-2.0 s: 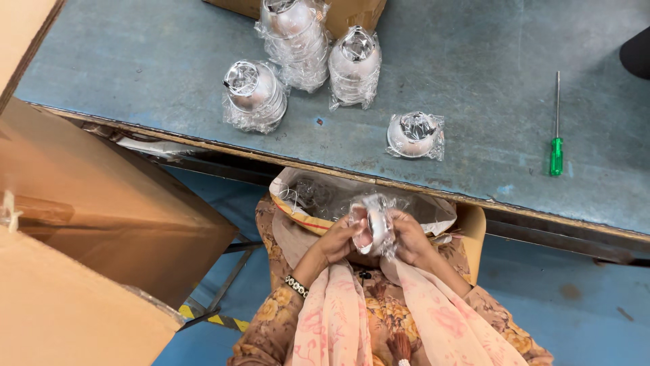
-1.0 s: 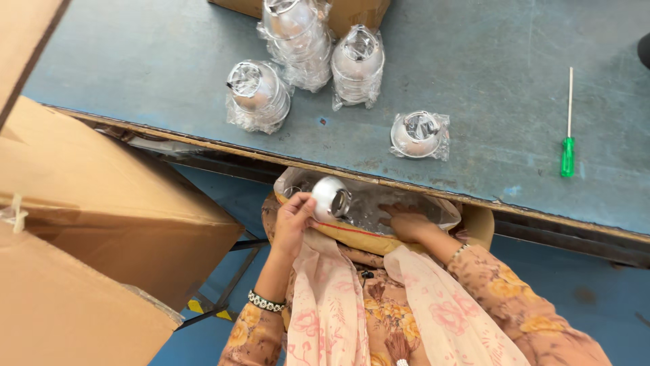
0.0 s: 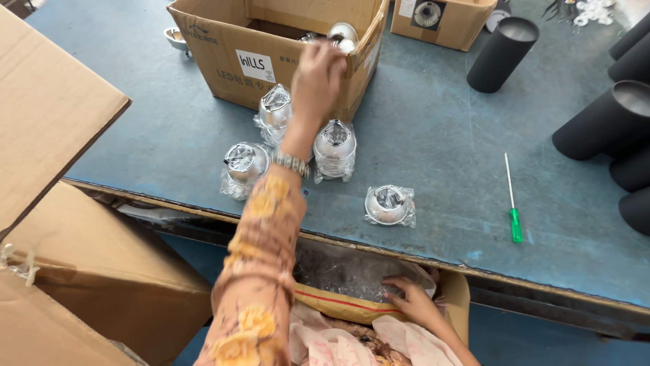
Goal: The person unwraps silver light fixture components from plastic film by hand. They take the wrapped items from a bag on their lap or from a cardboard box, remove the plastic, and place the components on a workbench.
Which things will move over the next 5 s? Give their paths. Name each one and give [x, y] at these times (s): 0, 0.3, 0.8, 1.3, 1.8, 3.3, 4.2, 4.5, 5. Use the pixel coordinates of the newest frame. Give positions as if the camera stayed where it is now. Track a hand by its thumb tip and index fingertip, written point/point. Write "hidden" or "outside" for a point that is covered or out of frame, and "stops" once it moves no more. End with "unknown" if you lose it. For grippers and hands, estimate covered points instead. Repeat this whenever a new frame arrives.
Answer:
silver reflector cup: [387, 204] [387, 204] [387, 204] [399, 204] [353, 291] [355, 285] [360, 304] [353, 290] [323, 271]
clear plastic film: [400, 210] [400, 210] [400, 210] [396, 216] [357, 303] [358, 304] [365, 313] [359, 283] [363, 276]
left hand: [340, 62]/[338, 54] [349, 178]/[348, 141] [362, 223]/[351, 202] [337, 296]/[333, 278] [358, 289]/[347, 266] [350, 287]/[344, 262] [344, 278]/[347, 271] [325, 274]/[321, 255] [310, 264]/[315, 266]
right hand: [386, 297]/[385, 283] [385, 287]/[383, 278] [377, 241]/[399, 207] [400, 221]/[403, 200] [375, 289]/[354, 284] [363, 285]/[355, 284] [374, 289]/[363, 296] [366, 293]/[358, 286] [371, 286]/[368, 265]

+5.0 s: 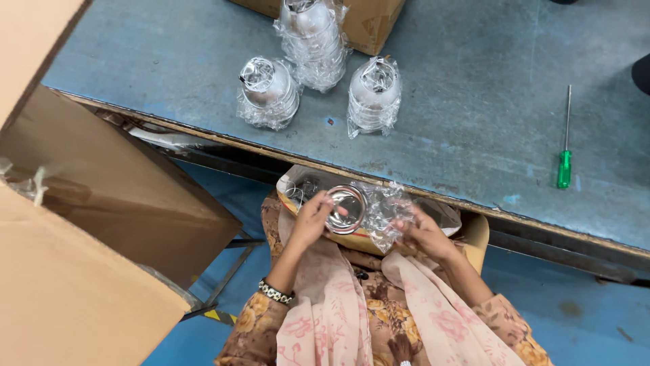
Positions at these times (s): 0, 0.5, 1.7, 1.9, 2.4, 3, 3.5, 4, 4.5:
silver reflector cup: [345, 208] [348, 41] outside outside hidden hidden hidden hidden hidden
silver reflector cup: [376, 82] [376, 82] [368, 70] [387, 149] [395, 201] [391, 202] [392, 207] [375, 206] [374, 205]
clear plastic film: [376, 90] [376, 90] [376, 67] [394, 153] [395, 215] [395, 205] [394, 216] [379, 204] [390, 212]
left hand: [332, 201]/[337, 203] [326, 62]/[308, 23] [370, 98]/[355, 61] [363, 154]/[366, 131] [376, 210]/[380, 196] [395, 220]/[377, 193] [395, 221]/[382, 197] [369, 200]/[366, 193] [367, 199]/[355, 181]
right hand: [395, 225]/[392, 205] [382, 224]/[373, 211] [400, 206]/[396, 193] [415, 184]/[435, 149] [392, 195]/[413, 163] [387, 209]/[399, 182] [394, 205]/[402, 191] [386, 200]/[393, 198] [401, 196]/[393, 192]

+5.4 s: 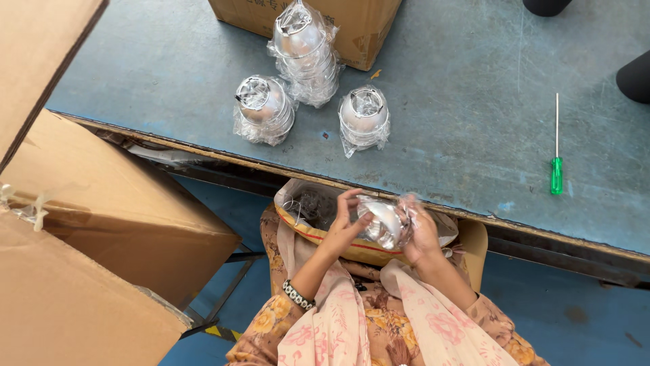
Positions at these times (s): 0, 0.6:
silver reflector cup: [381, 221] [363, 211]
clear plastic film: [400, 219] [431, 199]
left hand: [367, 213]/[358, 191] [344, 219]/[347, 218]
right hand: [411, 198]/[404, 203] [472, 188]/[458, 193]

